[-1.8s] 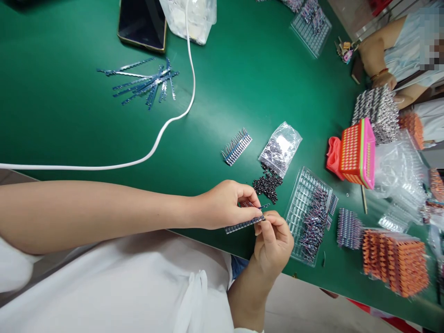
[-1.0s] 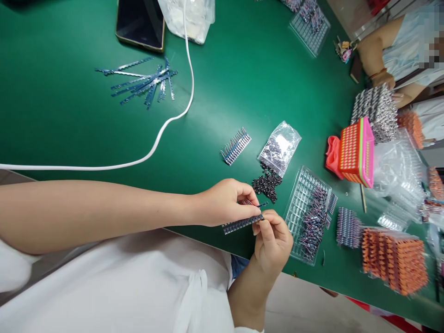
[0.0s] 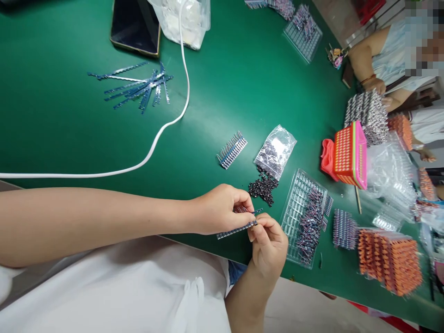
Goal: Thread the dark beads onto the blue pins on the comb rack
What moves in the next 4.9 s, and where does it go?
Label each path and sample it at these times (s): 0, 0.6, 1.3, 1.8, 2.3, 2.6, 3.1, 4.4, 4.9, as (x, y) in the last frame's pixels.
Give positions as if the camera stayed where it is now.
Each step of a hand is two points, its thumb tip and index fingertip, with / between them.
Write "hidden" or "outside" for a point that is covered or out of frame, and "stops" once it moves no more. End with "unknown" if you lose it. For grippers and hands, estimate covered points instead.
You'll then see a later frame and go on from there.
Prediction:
comb rack of blue pins: (237, 229) (239, 231) (235, 234) (234, 235) (233, 236) (233, 231) (235, 234) (245, 221) (245, 229)
blue pin with dark bead: (257, 212) (258, 215) (254, 217) (253, 217) (252, 218) (253, 213) (256, 216) (258, 220) (260, 225)
left hand: (254, 219)/(251, 221) (256, 222)/(250, 225) (253, 226)/(247, 228) (251, 226)/(246, 230) (251, 226)/(244, 230) (253, 222)/(245, 224) (256, 225)/(249, 227) (263, 220)/(251, 224) (267, 224)/(250, 224)
right hand: (256, 224)/(255, 225) (257, 227)/(255, 226) (253, 227)/(251, 226) (252, 228)/(252, 227) (251, 227)/(251, 227) (251, 223)/(251, 222) (255, 227)/(254, 225) (261, 224)/(255, 222) (273, 232)/(263, 228)

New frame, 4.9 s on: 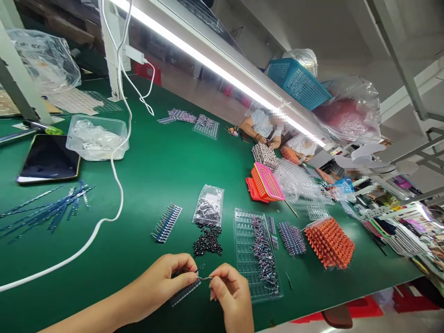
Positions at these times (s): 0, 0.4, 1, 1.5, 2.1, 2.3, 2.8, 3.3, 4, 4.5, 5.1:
comb rack of blue pins: (185, 290) (185, 280) (185, 281) (179, 277) (180, 271) stops
blue pin with dark bead: (205, 278) (275, 239) (264, 221) hidden hidden hidden hidden hidden hidden hidden hidden
left hand: (203, 272)/(192, 283) (201, 263)/(193, 275) (202, 263)/(193, 273) (197, 256)/(188, 267) (194, 255)/(188, 262) stops
right hand: (215, 276)/(211, 280) (278, 244)/(277, 243) (266, 222)/(263, 222) (220, 275)/(212, 269) (214, 266)/(206, 264) (213, 266)/(208, 263) (206, 269)/(202, 263) (203, 267)/(199, 265) (201, 268)/(197, 269) (201, 266)/(199, 270) (200, 269)/(196, 265)

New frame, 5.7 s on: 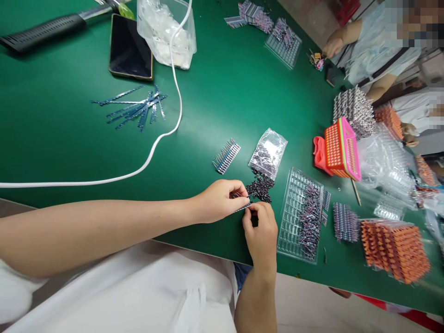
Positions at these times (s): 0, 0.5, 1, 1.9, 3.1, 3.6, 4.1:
comb rack of blue pins: (238, 206) (239, 206) (239, 206) (240, 206) (242, 221) (244, 221) (247, 224)
left hand: (250, 202)/(245, 204) (251, 202)/(245, 204) (252, 201)/(245, 203) (252, 200)/(246, 203) (255, 225)/(256, 228) (256, 223)/(254, 224) (258, 221)/(253, 219)
right hand: (250, 210)/(247, 210) (251, 214)/(249, 213) (256, 215)/(253, 212) (249, 212)/(247, 214) (264, 219)/(263, 219) stops

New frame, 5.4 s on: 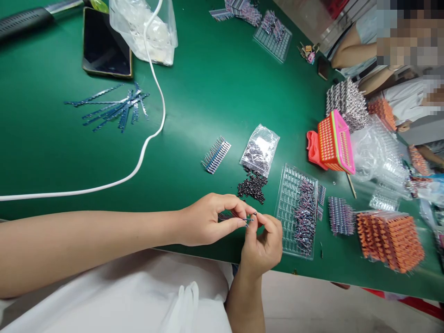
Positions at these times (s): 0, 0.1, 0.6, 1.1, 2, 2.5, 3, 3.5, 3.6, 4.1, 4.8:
left hand: (244, 223)/(244, 226) (244, 223)/(245, 227) (242, 226)/(246, 230) (248, 215)/(244, 217) stops
right hand: (253, 218)/(256, 217) (253, 217)/(257, 216) (253, 218)/(255, 216) (254, 222)/(254, 224) (251, 222)/(251, 224) (251, 222)/(251, 225) (249, 222)/(250, 223) stops

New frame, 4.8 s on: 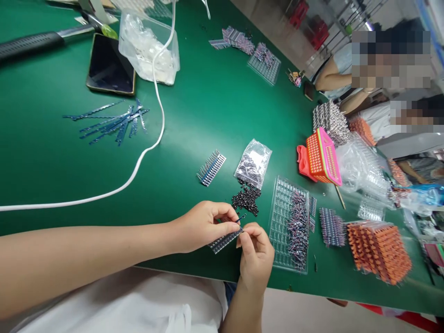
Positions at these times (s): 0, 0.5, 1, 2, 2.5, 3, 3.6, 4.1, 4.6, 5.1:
left hand: (241, 228)/(238, 230) (241, 227)/(238, 229) (239, 229)/(234, 230) (240, 229)/(234, 231) (240, 228)/(233, 230) (240, 229)/(233, 231) (240, 228)/(234, 230) (239, 231)/(236, 235) (238, 233)/(234, 238) (237, 235)/(232, 242)

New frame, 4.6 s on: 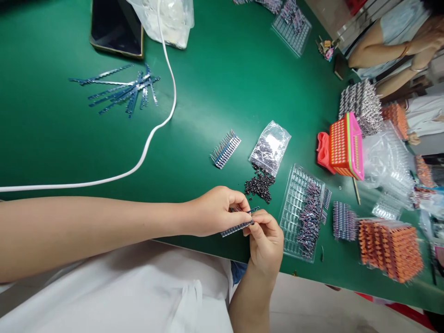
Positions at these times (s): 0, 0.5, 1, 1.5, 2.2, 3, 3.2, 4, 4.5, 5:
comb rack of blue pins: (237, 228) (235, 230) (234, 231) (234, 228) (244, 220) (241, 215) (240, 217) (239, 203) (240, 204) (238, 214)
blue pin with dark bead: (254, 210) (254, 212) (252, 214) (252, 212) (258, 208) (334, 218) (330, 201) hidden hidden hidden
left hand: (253, 220)/(247, 224) (251, 222)/(245, 228) (250, 223)/(243, 228) (250, 221)/(242, 225) (252, 213)/(247, 218) (257, 209)/(244, 212) (257, 210)/(244, 213) (252, 193)/(244, 195) (252, 195)/(245, 197) (256, 202)/(244, 207)
right hand: (252, 222)/(252, 222) (250, 225)/(251, 224) (249, 226)/(251, 225) (248, 223)/(249, 222) (257, 218)/(255, 217) (333, 224)/(327, 220) (333, 203)/(327, 202) (258, 207)/(253, 199) (252, 208)/(248, 200) (255, 212)/(251, 215)

